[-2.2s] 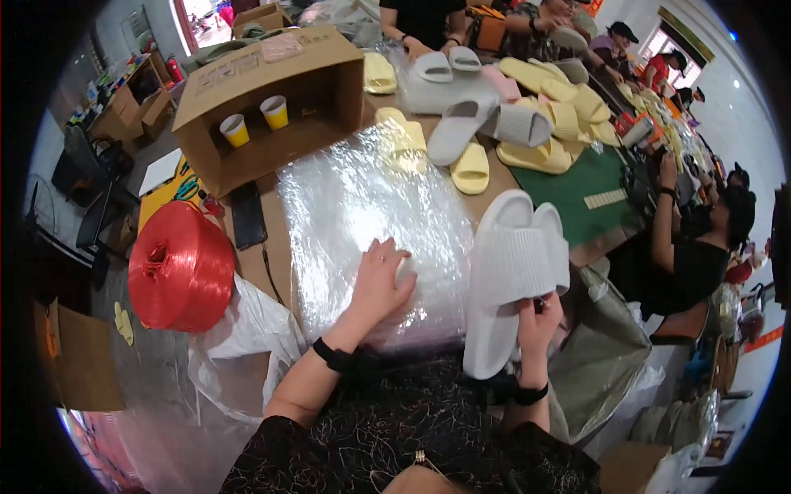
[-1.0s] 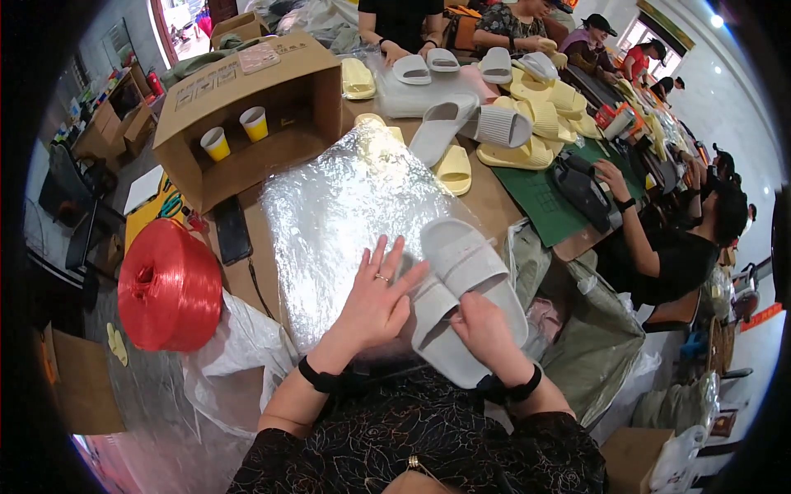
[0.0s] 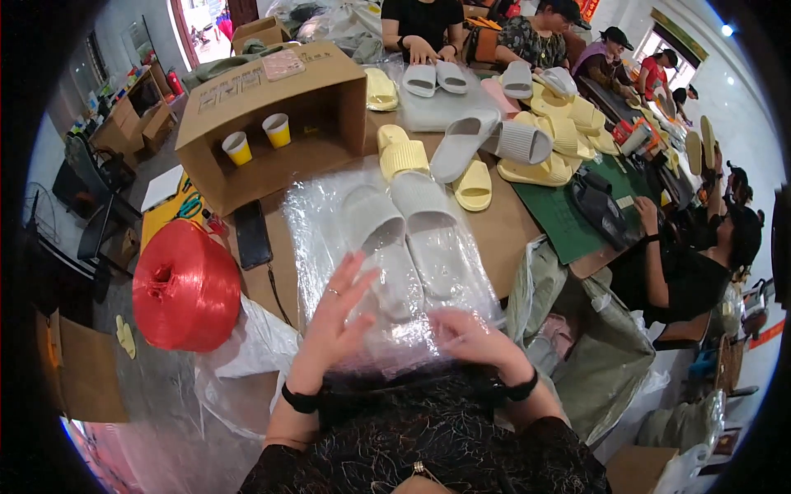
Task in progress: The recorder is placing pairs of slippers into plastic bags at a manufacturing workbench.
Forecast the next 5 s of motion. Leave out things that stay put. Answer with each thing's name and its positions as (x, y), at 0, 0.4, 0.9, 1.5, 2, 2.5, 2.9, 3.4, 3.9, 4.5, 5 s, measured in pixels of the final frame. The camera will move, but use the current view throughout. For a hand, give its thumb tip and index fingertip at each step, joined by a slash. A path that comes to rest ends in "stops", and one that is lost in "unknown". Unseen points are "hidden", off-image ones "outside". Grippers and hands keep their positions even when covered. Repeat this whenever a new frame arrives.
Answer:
pair of light grey slippers: (405, 241) (405, 241) (394, 242) (571, 277) hidden hidden hidden hidden hidden hidden hidden
clear plastic bag: (402, 266) (395, 267) (389, 262) (567, 292) hidden hidden hidden hidden hidden hidden hidden
pair of yellow slippers: (434, 168) (434, 168) (434, 168) (434, 168) (434, 168) (434, 168) (430, 152) (454, 177) (466, 161) (555, 122) (463, 225)
left hand: (380, 321)/(376, 274) (354, 291)/(339, 255) (352, 294)/(332, 257) (342, 293)/(325, 258) (345, 292)/(329, 258) (353, 294)/(330, 260) (360, 295)/(333, 260) (370, 301)/(362, 271) (381, 312)/(374, 269) (389, 321)/(397, 300) (395, 326)/(407, 305)
right hand: (436, 346)/(426, 315) (444, 251)/(447, 250) (391, 233)/(406, 233) (569, 291)/(561, 281) (560, 288)/(556, 286) (423, 195)/(435, 185) (454, 166)/(462, 156) (468, 164)/(476, 165) (502, 112)/(503, 118) (656, 100)/(638, 103) (488, 113)/(460, 113)

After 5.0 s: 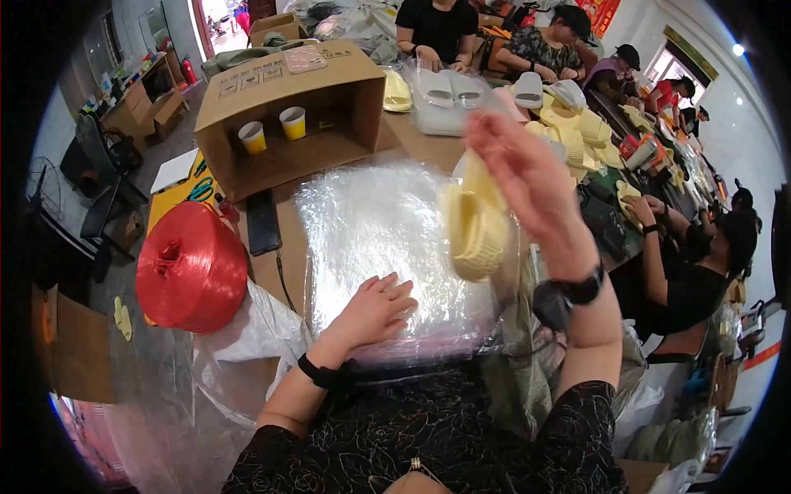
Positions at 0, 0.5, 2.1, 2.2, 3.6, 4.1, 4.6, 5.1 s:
pair of yellow slippers: (477, 220) (387, 226) (428, 235) (428, 234) (543, 310) (485, 322) (455, 326) (408, 229)
left hand: (400, 320)/(413, 300) (401, 327)/(411, 296) (411, 319)/(413, 285) (411, 319)/(413, 286) (389, 297)/(388, 280) (390, 296)/(390, 281) (410, 296)/(418, 282) (418, 317)/(432, 304)
right hand: (506, 119)/(480, 116) (403, 219)/(412, 206) (421, 222)/(439, 226) (421, 222)/(439, 228) (526, 325)/(517, 313) (488, 321)/(483, 308) (448, 325)/(461, 321) (408, 231)/(415, 231)

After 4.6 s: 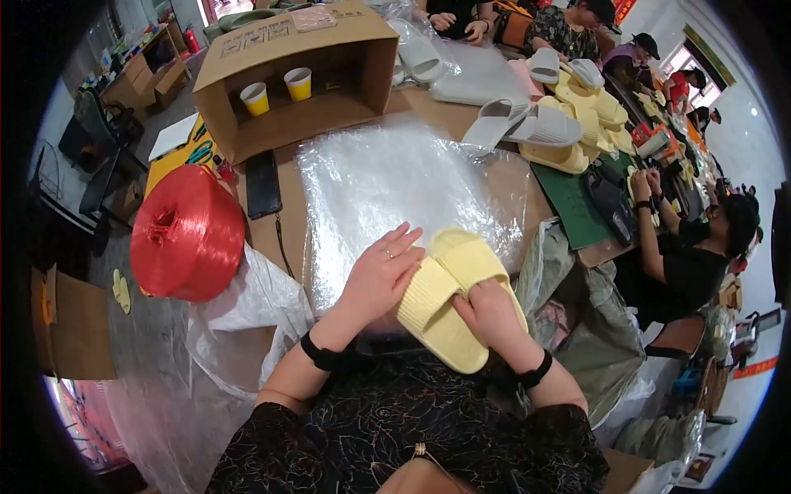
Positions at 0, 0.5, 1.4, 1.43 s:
pair of yellow slippers: (460, 299) (414, 195) stops
left hand: (414, 265)/(423, 251) (422, 288)/(438, 274) (376, 284)/(373, 243) (374, 287)/(372, 246)
right hand: (452, 297)/(465, 294) (413, 198)/(420, 198) (446, 264)/(450, 245) (446, 271)/(450, 253)

